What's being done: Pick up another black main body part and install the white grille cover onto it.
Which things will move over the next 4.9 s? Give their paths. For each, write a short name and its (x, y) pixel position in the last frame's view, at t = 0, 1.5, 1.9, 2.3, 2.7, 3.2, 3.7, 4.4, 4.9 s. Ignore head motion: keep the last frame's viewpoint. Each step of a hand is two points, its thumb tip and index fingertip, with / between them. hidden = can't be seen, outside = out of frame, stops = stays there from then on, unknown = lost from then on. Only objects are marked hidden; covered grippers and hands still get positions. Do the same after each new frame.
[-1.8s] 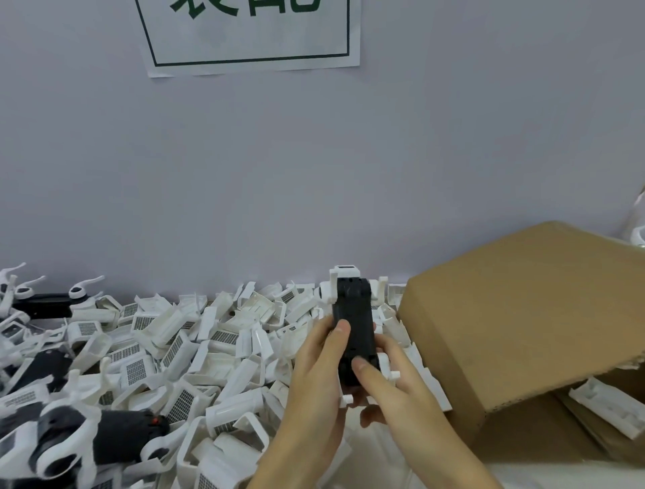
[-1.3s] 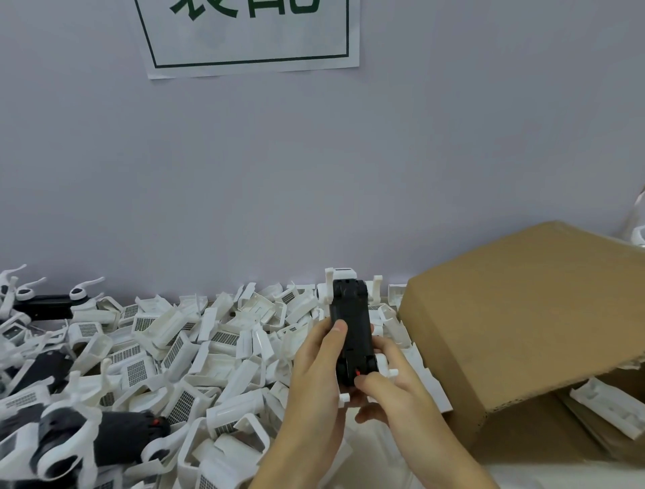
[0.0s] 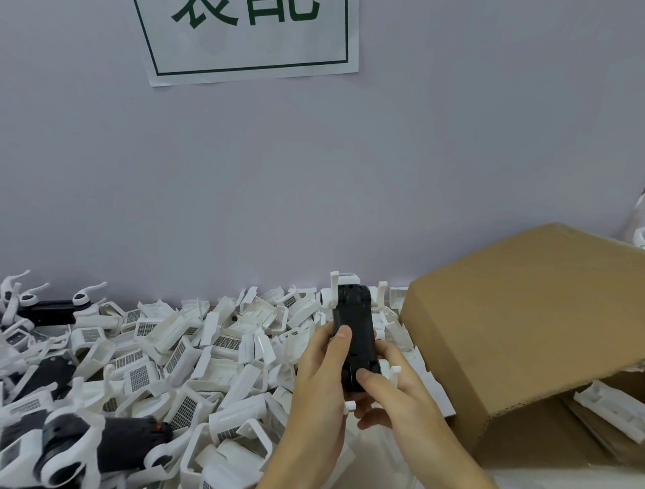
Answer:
black robot dog body with white legs: (356, 333) (347, 324) (359, 326) (329, 330) (331, 330) (340, 331) (323, 284) (301, 369) (360, 454)
white grille cover: hidden hidden (383, 406) (383, 406) (383, 406) (380, 408) (383, 415) (432, 447) outside
left hand: (348, 325)/(365, 322) (344, 327)/(327, 298) (339, 327)/(357, 330) (361, 333)/(351, 330) (358, 331)/(346, 329) (368, 336)/(356, 333) (357, 289)/(339, 289) (315, 372)/(313, 366) (384, 473)/(358, 435)
right hand: (354, 368)/(351, 341) (359, 347)/(350, 334) (385, 341)/(359, 341) (388, 349)/(361, 348) (366, 425)/(386, 409) (393, 442)/(393, 429) (365, 380)/(385, 401) (454, 392)/(425, 423) (439, 441)/(393, 446)

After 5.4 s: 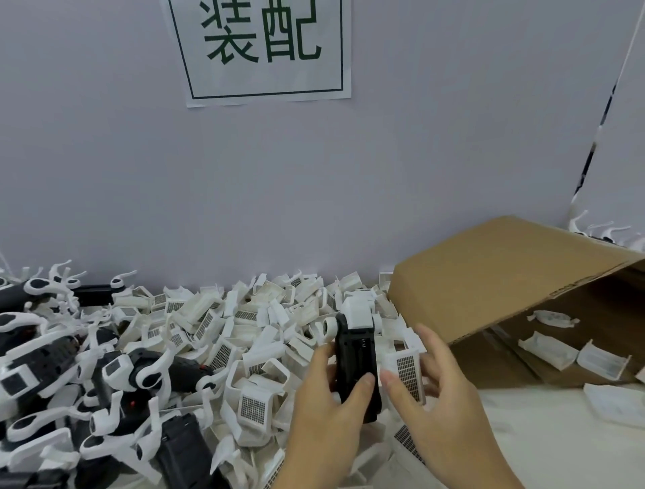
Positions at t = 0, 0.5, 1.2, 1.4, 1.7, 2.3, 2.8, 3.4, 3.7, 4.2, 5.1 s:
black robot dog body with white legs: (358, 361) (356, 359) (366, 371) (361, 369) (363, 366) (368, 370) (386, 389) (382, 397) (364, 379) (368, 370) (359, 357)
white grille cover: (404, 378) (384, 367) (389, 374) (384, 370) (383, 370) (372, 377) (385, 398) (380, 406) (365, 384) (369, 377) (363, 357)
left hand: (369, 374)/(358, 346) (373, 371)/(368, 340) (374, 382)/(378, 355) (372, 381)/(370, 350) (365, 371)/(376, 357) (379, 379)/(377, 351) (378, 391)/(384, 365) (375, 374)/(396, 387) (357, 363)/(381, 369) (365, 381)/(379, 367) (361, 353)/(361, 346)
right hand: (382, 372)/(405, 326) (385, 382)/(375, 335) (371, 399)/(385, 353) (369, 394)/(391, 340) (366, 396)/(383, 336) (361, 400)/(370, 336) (399, 370)/(365, 366) (393, 371)/(366, 364) (381, 375)/(358, 362) (385, 377)/(364, 361) (337, 428)/(359, 346)

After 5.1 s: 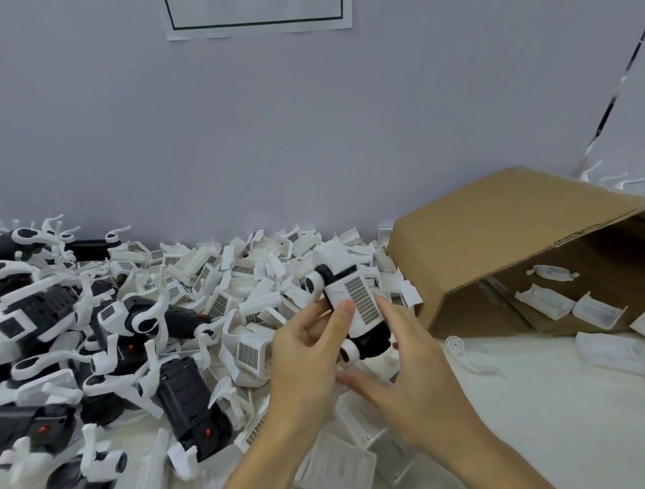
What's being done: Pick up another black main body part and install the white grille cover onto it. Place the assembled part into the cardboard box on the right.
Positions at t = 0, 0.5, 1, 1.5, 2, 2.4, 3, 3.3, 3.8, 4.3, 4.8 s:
black robot dog body with white legs: (354, 302) (384, 305) (389, 322) (380, 310) (365, 310) (490, 185) hidden hidden hidden hidden hidden
white grille cover: (358, 301) (387, 295) (390, 295) (386, 298) (370, 298) hidden hidden hidden hidden hidden hidden
black robot dog body with white legs: (192, 405) (192, 405) (192, 405) (192, 405) (192, 405) (195, 409) (198, 414) (205, 406) (259, 234) (333, 266) (406, 300)
left hand: (356, 297)/(356, 293) (328, 295)/(316, 275) (345, 306)/(341, 279) (336, 297)/(330, 264) (324, 295)/(319, 270) (280, 317)/(292, 315) (146, 389)/(225, 373) (194, 373)/(235, 355) (260, 233)/(273, 224) (326, 259)/(329, 250) (378, 310)/(405, 276)
right hand: (331, 368)/(355, 293) (412, 315)/(391, 299) (423, 309)/(391, 331) (413, 323)/(400, 309) (379, 330)/(372, 307) (504, 192)/(484, 189) (500, 194)/(451, 204) (418, 273)/(397, 272) (381, 310)/(359, 308) (387, 312)/(376, 286) (425, 269)/(366, 287)

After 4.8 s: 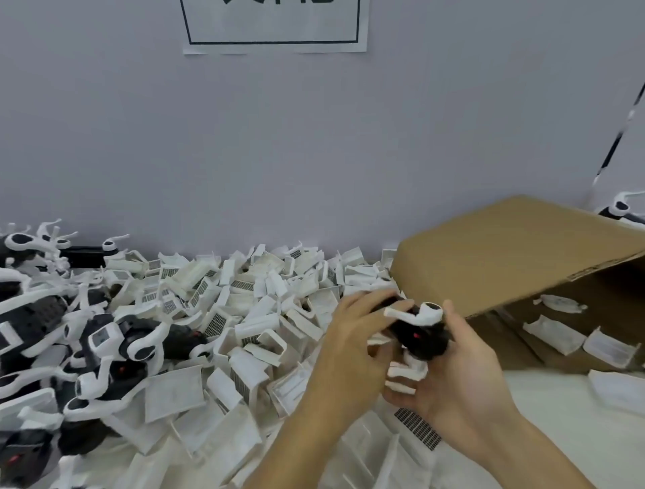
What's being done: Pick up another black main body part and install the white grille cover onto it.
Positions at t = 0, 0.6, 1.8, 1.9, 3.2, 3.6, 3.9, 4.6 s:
black robot dog body with white legs: (415, 329) (402, 313) (407, 321) (417, 327) (324, 309) (358, 310) (374, 313) (374, 314)
left hand: (385, 338)/(414, 303) (398, 302)/(409, 327) (386, 334)/(396, 337) (397, 339)/(411, 335) (333, 282)/(338, 292) (338, 295)/(365, 294) (358, 299)/(381, 293) (361, 300)/(379, 293)
right hand: (436, 298)/(374, 313) (389, 335)/(381, 300) (388, 338)/(421, 282) (392, 325)/(422, 287) (402, 340)/(379, 325) (374, 346)/(363, 327) (378, 343)/(376, 327) (376, 345)/(375, 329)

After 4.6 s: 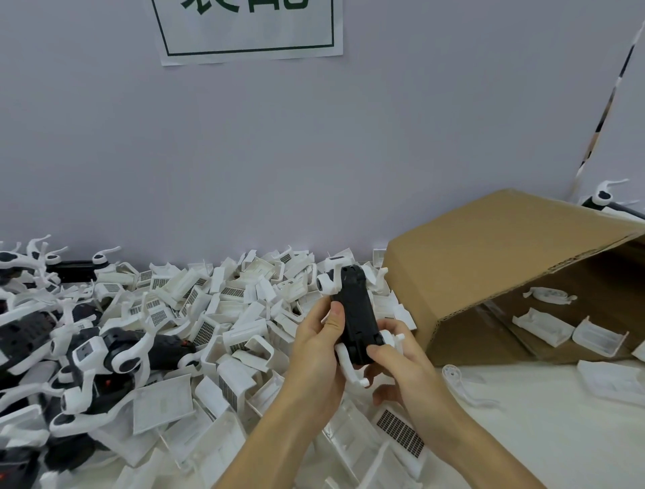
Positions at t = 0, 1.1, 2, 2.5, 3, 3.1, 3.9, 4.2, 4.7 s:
black robot dog body with white legs: (357, 315) (358, 315) (327, 314) (329, 314) (345, 296) (347, 296) (352, 302) (373, 312) (395, 316)
white grille cover: hidden hidden hidden hidden hidden (399, 382) (399, 350) (406, 315) (402, 320)
left hand: (343, 302)/(363, 294) (340, 300)/(361, 299) (337, 293)/(352, 298) (344, 294)/(343, 301) (346, 301)/(348, 294) (355, 297)/(353, 301) (355, 307)/(353, 297) (374, 315)/(382, 296) (370, 309)/(393, 289)
right hand: (361, 345)/(359, 329) (362, 342)/(361, 328) (387, 329)/(379, 300) (334, 357)/(341, 315) (372, 323)/(348, 328) (390, 316)/(371, 321) (398, 359)/(399, 326) (411, 317)/(419, 284) (402, 310)/(406, 297)

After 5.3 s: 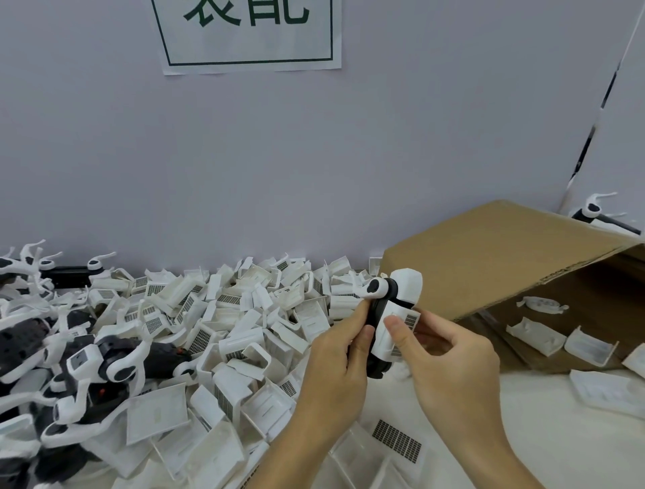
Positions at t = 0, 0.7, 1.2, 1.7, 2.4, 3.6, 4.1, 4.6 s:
black robot dog body with white legs: (391, 325) (355, 314) (340, 321) (343, 326) (338, 317) (336, 306) (322, 299) (365, 299)
white grille cover: (395, 332) (353, 315) (338, 324) (341, 329) (337, 320) (337, 307) (321, 293) (370, 285)
left hand: (368, 318)/(398, 294) (343, 307)/(351, 292) (333, 298)/(355, 310) (332, 300)/(353, 315) (326, 296)/(351, 307) (337, 322)/(345, 297) (305, 294)/(331, 295) (299, 295)/(301, 283)
right hand: (393, 321)/(392, 317) (359, 305)/(341, 314) (346, 296)/(326, 296) (349, 297)/(329, 304) (349, 298)/(328, 297) (351, 312)/(339, 301) (305, 331)/(317, 291) (392, 289)/(378, 310)

